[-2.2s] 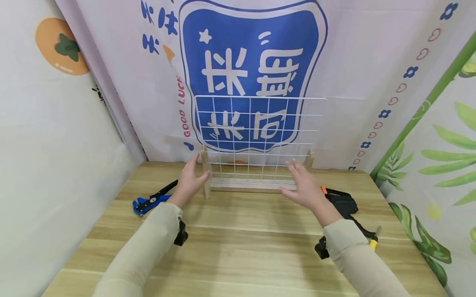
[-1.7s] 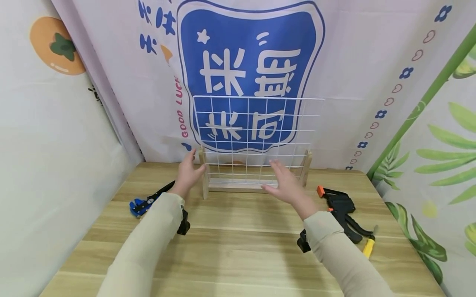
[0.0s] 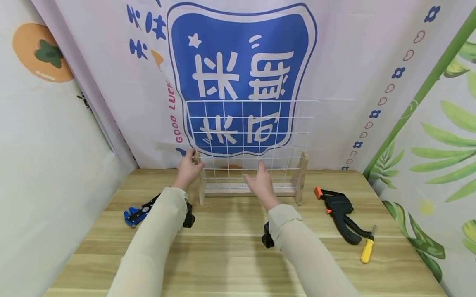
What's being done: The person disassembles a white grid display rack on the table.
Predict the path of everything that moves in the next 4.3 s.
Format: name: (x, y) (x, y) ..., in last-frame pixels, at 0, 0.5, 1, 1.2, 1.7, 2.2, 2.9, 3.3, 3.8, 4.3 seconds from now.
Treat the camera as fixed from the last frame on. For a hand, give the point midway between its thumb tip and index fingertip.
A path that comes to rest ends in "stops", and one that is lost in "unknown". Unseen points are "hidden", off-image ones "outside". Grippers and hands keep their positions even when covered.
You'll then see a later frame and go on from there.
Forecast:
white wire grid panel: (250, 147) (250, 147) (251, 148) (250, 148) (251, 150) (253, 153) (255, 157) (257, 160) stops
wooden rack stand: (249, 190) (249, 190) (250, 191) (250, 192) (251, 195) (252, 198) (255, 203) (258, 205) stops
left hand: (193, 155) (193, 155) (193, 156) (194, 158) (193, 163) (193, 169) (196, 177) (197, 183) (200, 186) (200, 191)
right hand: (246, 167) (246, 167) (247, 168) (246, 168) (247, 170) (247, 172) (248, 176) (250, 180) (252, 179) (253, 177)

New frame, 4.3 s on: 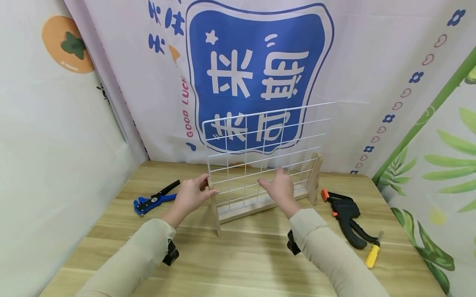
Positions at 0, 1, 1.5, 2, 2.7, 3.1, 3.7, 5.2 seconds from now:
white wire grid panel: (268, 161) (268, 168) (266, 172) (264, 175) (255, 174) (254, 174) (253, 168) (253, 163)
wooden rack stand: (266, 205) (266, 214) (264, 219) (263, 221) (254, 222) stops
left hand: (209, 185) (203, 203) (200, 208) (200, 205) (188, 201) stops
right hand: (261, 175) (259, 187) (259, 190) (256, 194) (248, 193) (247, 193) (247, 187) (248, 182)

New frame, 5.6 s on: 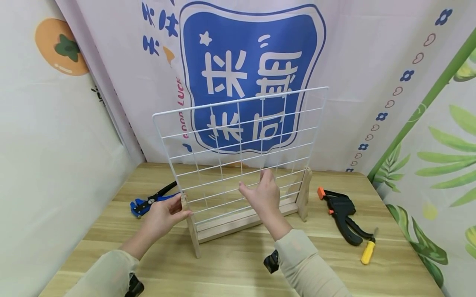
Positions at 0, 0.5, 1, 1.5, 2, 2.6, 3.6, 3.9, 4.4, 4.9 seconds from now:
white wire grid panel: (248, 161) (248, 160) (248, 158) (248, 157) (248, 156) (247, 154) (247, 150) (246, 148) (246, 144) (245, 143)
right hand: (243, 181) (243, 179) (243, 178) (244, 177) (243, 176) (243, 174) (244, 171) (244, 170) (244, 167) (244, 165)

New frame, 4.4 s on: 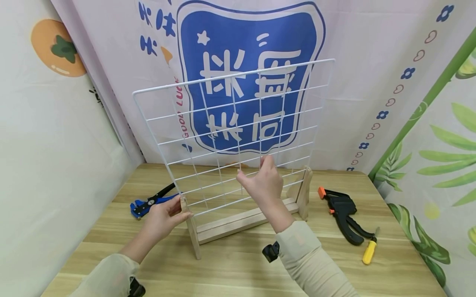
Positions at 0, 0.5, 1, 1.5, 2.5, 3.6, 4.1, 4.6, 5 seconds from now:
white wire grid panel: (245, 144) (244, 143) (243, 140) (242, 138) (238, 132) (262, 147) (284, 161) (295, 169) (294, 170)
wooden rack stand: (250, 221) (250, 221) (250, 221) (250, 222) (250, 222) (249, 221) (250, 222) (246, 222) (237, 220)
left hand: (180, 204) (180, 203) (180, 204) (181, 204) (181, 204) (181, 204) (182, 204) (179, 204) (169, 206)
right hand: (243, 167) (243, 165) (243, 164) (243, 161) (241, 157) (265, 171) (279, 182) (286, 189) (285, 192)

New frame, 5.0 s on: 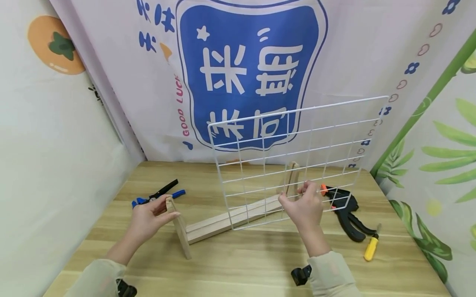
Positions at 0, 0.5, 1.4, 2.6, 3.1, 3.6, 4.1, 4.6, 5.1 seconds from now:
white wire grid panel: (296, 167) (296, 169) (287, 178) (277, 184) (276, 187) (273, 192) (275, 198) (276, 201) (275, 203)
wooden rack stand: (238, 218) (227, 214) (209, 211) (188, 204) (183, 202) (181, 200) stops
left hand: (170, 204) (155, 204) (135, 204) (113, 202) stops
right hand: (287, 190) (287, 190) (282, 194) (275, 194) (272, 195) (269, 197) (269, 204) stops

